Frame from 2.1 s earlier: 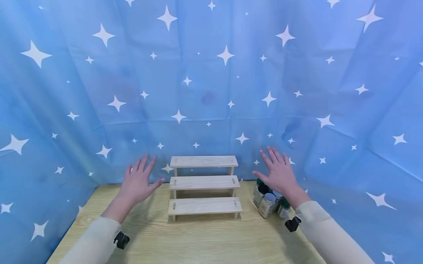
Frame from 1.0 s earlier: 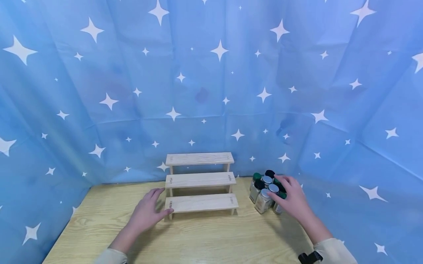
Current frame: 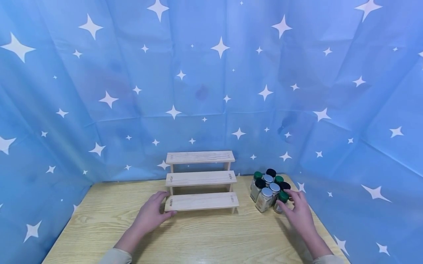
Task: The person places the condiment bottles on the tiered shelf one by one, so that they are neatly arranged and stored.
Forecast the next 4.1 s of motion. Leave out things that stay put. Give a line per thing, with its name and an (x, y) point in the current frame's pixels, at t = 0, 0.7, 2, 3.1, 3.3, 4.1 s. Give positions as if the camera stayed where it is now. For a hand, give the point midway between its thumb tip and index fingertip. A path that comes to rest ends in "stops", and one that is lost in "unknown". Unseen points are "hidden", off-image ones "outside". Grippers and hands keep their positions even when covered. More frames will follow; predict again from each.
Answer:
small green-capped spice bottle: (280, 202) (284, 204) (245, 176) (205, 151) (199, 149) (183, 148)
right hand: (286, 196) (291, 196) (249, 169) (208, 144) (202, 141) (185, 140)

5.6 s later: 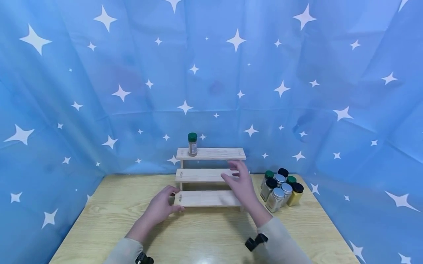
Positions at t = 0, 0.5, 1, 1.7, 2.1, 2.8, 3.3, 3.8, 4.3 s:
silver-lidded jar of beige spice: (275, 200) (275, 200) (275, 200) (274, 200) (271, 202) (264, 191) (256, 178) (245, 168) (234, 156)
right hand: (229, 168) (265, 192) (281, 195) (281, 197) (277, 198) (270, 186) (262, 173) (251, 162) (239, 150)

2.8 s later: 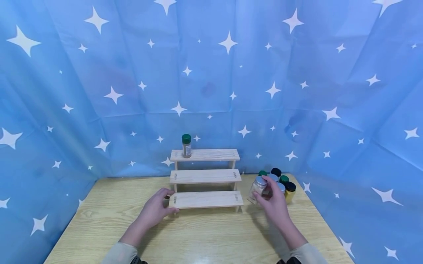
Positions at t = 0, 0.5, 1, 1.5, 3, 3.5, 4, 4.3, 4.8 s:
silver-lidded jar of beige spice: (257, 190) (250, 178) (239, 168) (228, 156) (206, 146) stops
right hand: (263, 185) (255, 172) (244, 163) (233, 150) (211, 140) (212, 140) (229, 150) (244, 160) (269, 174)

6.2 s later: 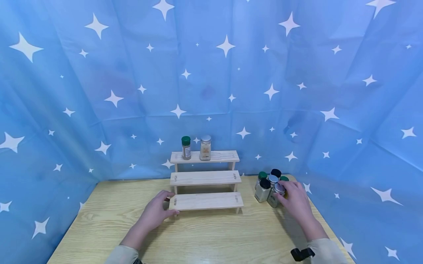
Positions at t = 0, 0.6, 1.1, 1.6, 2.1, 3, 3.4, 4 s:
silver-lidded jar of green herbs: (276, 196) (276, 195) (277, 190) (273, 184) (262, 179) (238, 157) (231, 152) (226, 147)
right hand: (282, 189) (282, 189) (283, 181) (280, 174) (268, 168) (243, 146) (236, 142) (231, 138)

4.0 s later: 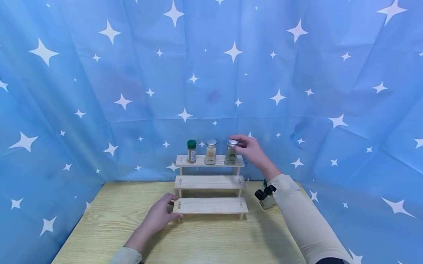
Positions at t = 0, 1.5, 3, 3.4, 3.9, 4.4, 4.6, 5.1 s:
right hand: (236, 142) (235, 143) (269, 173) (272, 180) (274, 189) (273, 191) stops

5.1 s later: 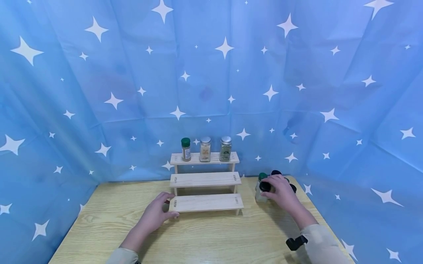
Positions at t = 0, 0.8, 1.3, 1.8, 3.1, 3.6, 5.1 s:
black-capped jar of pale powder: (262, 193) (256, 186) (246, 182) (230, 179) (194, 172) (186, 172) (186, 173)
right hand: (267, 187) (260, 177) (250, 172) (232, 169) (196, 163) (187, 163) (217, 173)

